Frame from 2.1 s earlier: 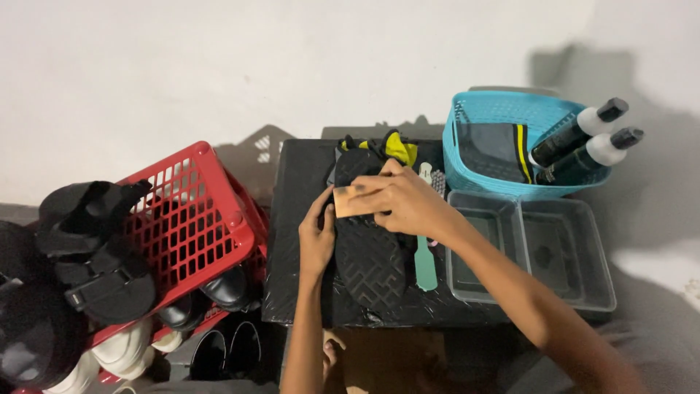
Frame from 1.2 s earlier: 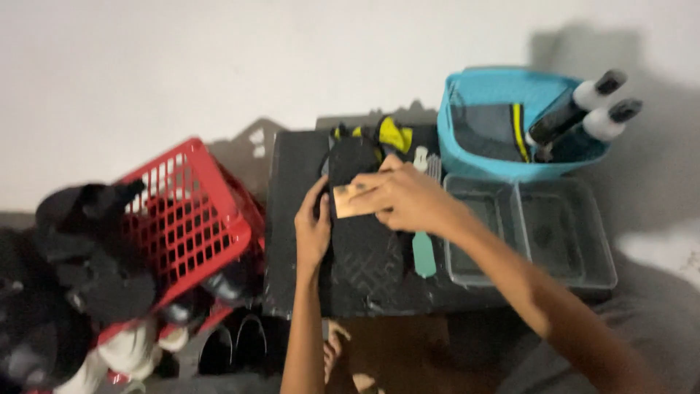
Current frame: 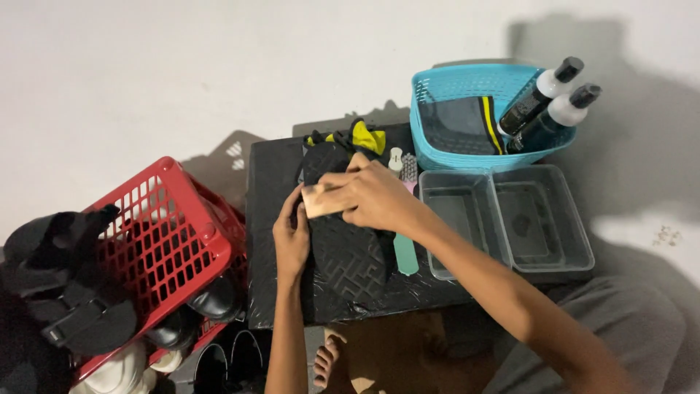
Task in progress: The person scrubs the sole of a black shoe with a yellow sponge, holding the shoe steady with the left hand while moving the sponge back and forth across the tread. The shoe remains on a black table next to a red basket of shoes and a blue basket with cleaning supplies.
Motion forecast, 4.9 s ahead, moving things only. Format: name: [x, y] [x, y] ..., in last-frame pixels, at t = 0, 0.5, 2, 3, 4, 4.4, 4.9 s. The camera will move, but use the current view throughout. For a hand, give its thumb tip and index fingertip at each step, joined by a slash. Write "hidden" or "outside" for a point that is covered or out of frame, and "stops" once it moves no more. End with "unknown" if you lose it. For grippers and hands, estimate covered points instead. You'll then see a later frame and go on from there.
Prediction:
tan wooden block scrub brush (sponge): [326, 199] [324, 212] [324, 196] [330, 197] [316, 207] [319, 219] [317, 207]
left hand: [300, 205]/[302, 184] [299, 207]/[299, 183] [303, 207]/[302, 186] [304, 211]/[302, 190] [293, 211]/[292, 190] stops
right hand: [350, 221]/[325, 197] [350, 215]/[322, 188] [333, 222]/[331, 200] [340, 214]/[325, 196] [326, 225]/[311, 206] [328, 229]/[315, 210] [325, 226]/[319, 208]

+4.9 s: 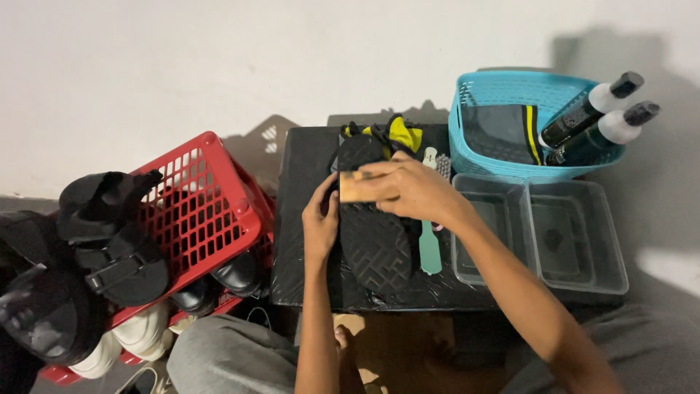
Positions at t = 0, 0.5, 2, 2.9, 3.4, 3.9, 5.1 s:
tan wooden block scrub brush (sponge): [362, 186] [357, 201] [375, 174] [387, 171] [388, 175] [391, 181] [391, 173]
right hand: [369, 205]/[363, 188] [367, 210]/[366, 197] [387, 192]/[379, 159] [403, 194]/[395, 179] [394, 203]/[390, 179] [400, 205]/[388, 183] [394, 201]/[395, 185]

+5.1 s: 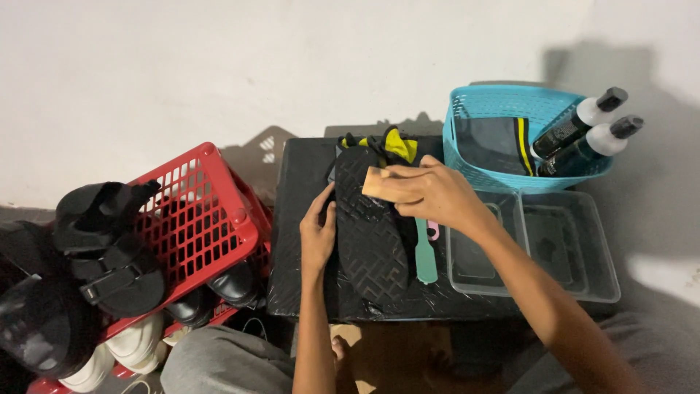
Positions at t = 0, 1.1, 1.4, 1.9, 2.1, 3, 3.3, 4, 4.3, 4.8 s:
tan wooden block scrub brush (sponge): [386, 185] [384, 192] [391, 192] [394, 198] [390, 185] [378, 186] [385, 191] [389, 178] [389, 184] [390, 185]
right hand: [388, 212]/[389, 196] [385, 218]/[387, 206] [396, 212]/[399, 202] [404, 207]/[408, 199] [394, 206]/[398, 198] [378, 211]/[386, 203] [397, 211]/[385, 191] [408, 190]/[381, 169] [405, 195]/[379, 177] [409, 192]/[381, 176]

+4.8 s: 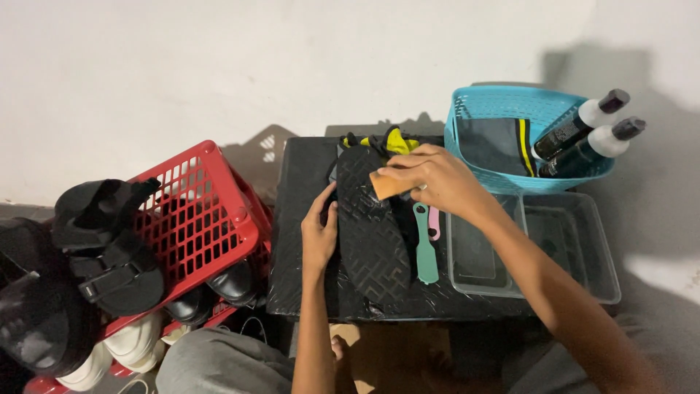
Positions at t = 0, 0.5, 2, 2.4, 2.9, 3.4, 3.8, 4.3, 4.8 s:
tan wooden block scrub brush (sponge): [394, 182] [397, 195] [392, 189] [391, 195] [390, 180] [387, 191] [390, 196] [392, 188] [389, 189]
right hand: [413, 189]/[385, 173] [418, 203]/[385, 184] [407, 200]/[379, 185] [408, 204]/[379, 189] [405, 192]/[378, 175] [395, 205]/[371, 181] [407, 205]/[381, 191] [403, 203]/[378, 185] [396, 206]/[377, 190]

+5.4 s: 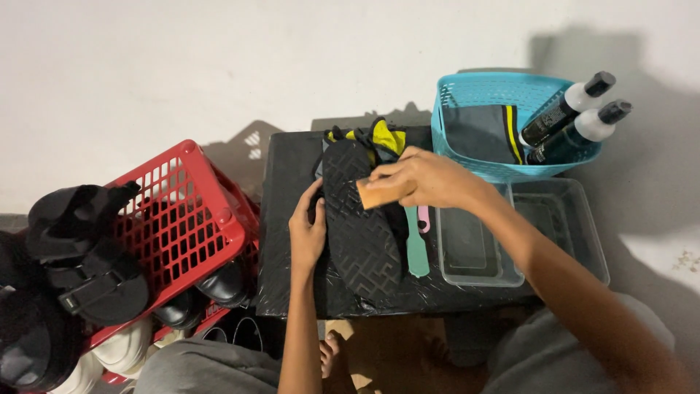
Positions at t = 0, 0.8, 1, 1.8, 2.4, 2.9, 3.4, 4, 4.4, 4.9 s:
tan wooden block scrub brush (sponge): [381, 190] [376, 178] [378, 175] [375, 173] [373, 176] [373, 172] [376, 189] [374, 188] [371, 176] [367, 177]
right hand: [398, 204]/[371, 189] [394, 191]/[373, 179] [396, 189]/[374, 172] [392, 187]/[365, 168] [390, 187]/[365, 175] [393, 184]/[364, 167] [395, 199]/[364, 186] [392, 203]/[365, 181] [382, 187]/[361, 171] [370, 191]/[364, 185]

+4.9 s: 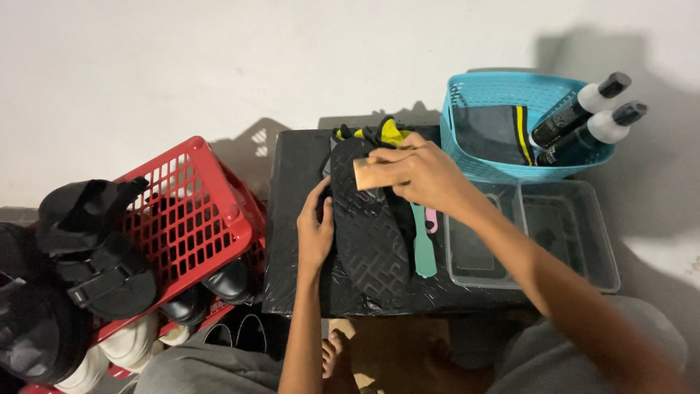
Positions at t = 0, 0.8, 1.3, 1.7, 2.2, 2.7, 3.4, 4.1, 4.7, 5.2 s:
tan wooden block scrub brush (sponge): [376, 173] [369, 182] [364, 188] [363, 190] [366, 180] [364, 188] [363, 178] [360, 194] [364, 198] [365, 173]
right hand: [379, 187]/[374, 180] [386, 208]/[358, 193] [381, 197]/[364, 192] [372, 201]/[369, 188] [381, 201]/[375, 190] [376, 204]/[372, 192] [369, 202]/[369, 189] [371, 200]/[368, 189] [381, 206]/[375, 200] [379, 170]/[389, 175]

